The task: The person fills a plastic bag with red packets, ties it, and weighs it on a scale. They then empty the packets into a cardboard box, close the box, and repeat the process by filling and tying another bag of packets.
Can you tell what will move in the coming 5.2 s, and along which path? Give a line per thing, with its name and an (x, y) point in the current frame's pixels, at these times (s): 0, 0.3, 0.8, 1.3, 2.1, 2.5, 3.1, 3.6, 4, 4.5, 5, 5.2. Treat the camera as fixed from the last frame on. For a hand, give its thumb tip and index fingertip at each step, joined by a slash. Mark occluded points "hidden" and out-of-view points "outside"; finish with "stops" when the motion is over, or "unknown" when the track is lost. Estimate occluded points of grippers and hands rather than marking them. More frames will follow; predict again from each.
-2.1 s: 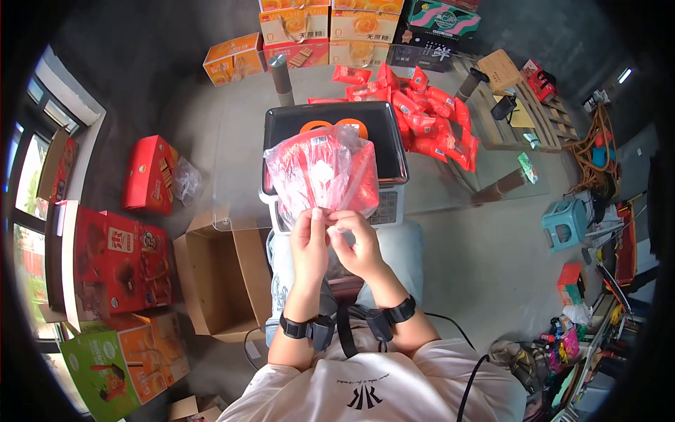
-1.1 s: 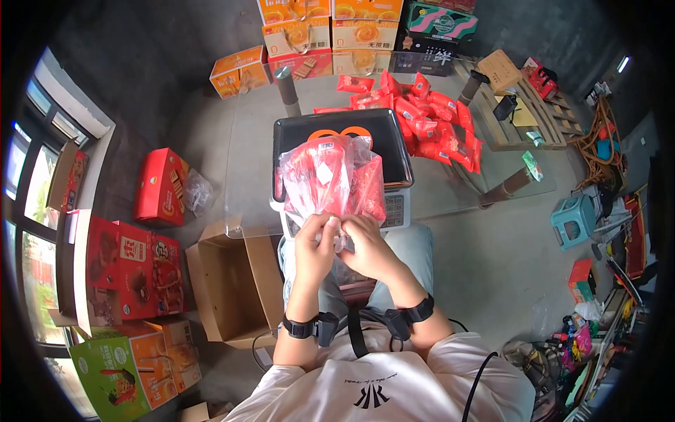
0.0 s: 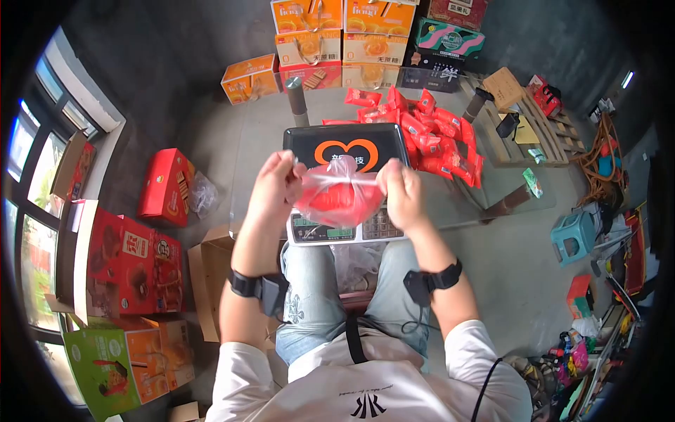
clear plastic bag: (337, 194) (332, 197) (343, 156) stops
batch of red snack packets: (337, 198) (335, 200) (344, 157) stops
left hand: (288, 155)/(292, 159) (273, 144)/(274, 149) (301, 141)/(307, 146) (295, 236)/(301, 240) (312, 245)/(288, 233) (305, 247)/(283, 234) (313, 248)/(284, 229) stops
right hand: (389, 163)/(380, 183) (382, 159)/(387, 165) (378, 166)/(376, 171) (425, 232)/(427, 233) (403, 241)/(414, 228) (401, 243)/(412, 229) (402, 238)/(410, 235) stops

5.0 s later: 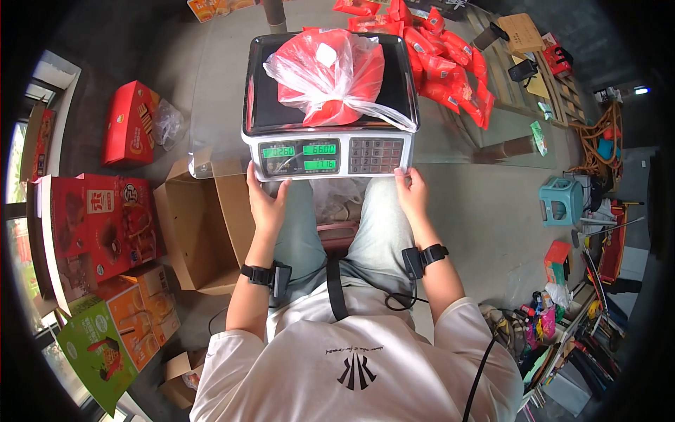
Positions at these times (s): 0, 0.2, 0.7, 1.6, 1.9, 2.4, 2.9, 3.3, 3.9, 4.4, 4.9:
clear plastic bag: (327, 75) (327, 75) (327, 75) (327, 75) (327, 75) (324, 79) (274, 174) (182, 271) (219, 279) (227, 274) (219, 257)
batch of red snack packets: (329, 75) (329, 75) (329, 75) (329, 75) (329, 75) (327, 79) (274, 176) (183, 273) (219, 281) (226, 270) (219, 257)
left hand: (287, 182)/(251, 164) (287, 182)/(251, 163) (287, 182)/(251, 163) (268, 133)/(233, 113) (318, 93)/(280, 71) (288, 106)/(274, 94) (194, 202)/(203, 198) (138, 290)/(147, 289) (183, 273)/(201, 265) (191, 284)/(211, 276) (190, 280)/(196, 274)
right hand: (396, 171)/(403, 176) (395, 171)/(402, 176) (395, 170)/(403, 177) (396, 175)/(401, 174) (404, 178)/(405, 171) (393, 118)/(379, 118) (307, 229)/(315, 192) (215, 299)/(207, 275) (199, 263)/(199, 270) (244, 218)/(243, 228) (239, 217)/(247, 223)

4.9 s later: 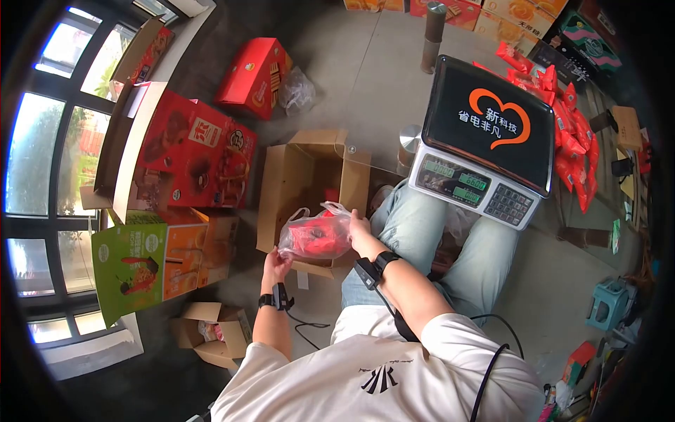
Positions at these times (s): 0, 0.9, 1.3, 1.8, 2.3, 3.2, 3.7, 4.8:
clear plastic bag: (315, 235) (313, 246) (306, 251) (307, 250) (309, 235) (315, 232) (394, 191) (396, 189)
batch of red snack packets: (315, 235) (314, 246) (311, 241) (309, 236) (319, 217) stops
left hand: (274, 245)/(283, 242) (276, 245)/(274, 250) (283, 245)/(277, 247) (267, 240)/(269, 245) (265, 232)/(265, 232) (343, 318)/(336, 322) (337, 378)/(335, 373) (358, 387)/(354, 376)
right hand: (357, 208)/(359, 217) (332, 226)/(324, 237) (322, 252)/(317, 257) (315, 242)/(308, 245) (331, 223)/(328, 221) (338, 201)/(330, 204) (432, 194)/(416, 192) (430, 210)/(418, 209)

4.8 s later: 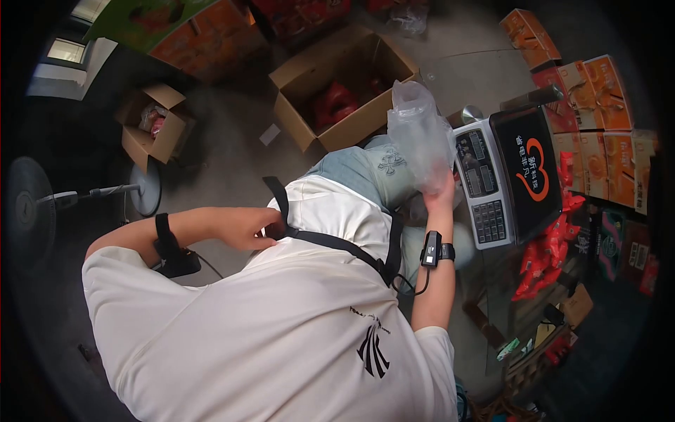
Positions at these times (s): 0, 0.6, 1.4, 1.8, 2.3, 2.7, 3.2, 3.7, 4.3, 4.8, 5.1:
clear plastic bag: (420, 137) (391, 157) (350, 172) (350, 172) (350, 172) (394, 149) (447, 192) (471, 174) (493, 145) (527, 161) (521, 147)
left hand: (276, 244)/(278, 232) (277, 249)/(277, 236) (270, 249)/(271, 239) (272, 246)/(275, 240) (281, 249)/(274, 238) (386, 116)/(393, 101) (512, 184)/(526, 172) (543, 168)/(538, 154) (548, 117)/(532, 108) (491, 115)/(490, 110) (512, 144)/(509, 143)
right hand: (445, 165)/(436, 157) (356, 221)/(356, 203) (314, 247)/(314, 239) (320, 246)/(318, 241) (313, 236)/(317, 232) (440, 211)/(431, 190) (504, 264)/(513, 233) (478, 202)/(539, 185) (527, 215)/(528, 214) (521, 250)/(530, 250) (526, 251)/(529, 252)

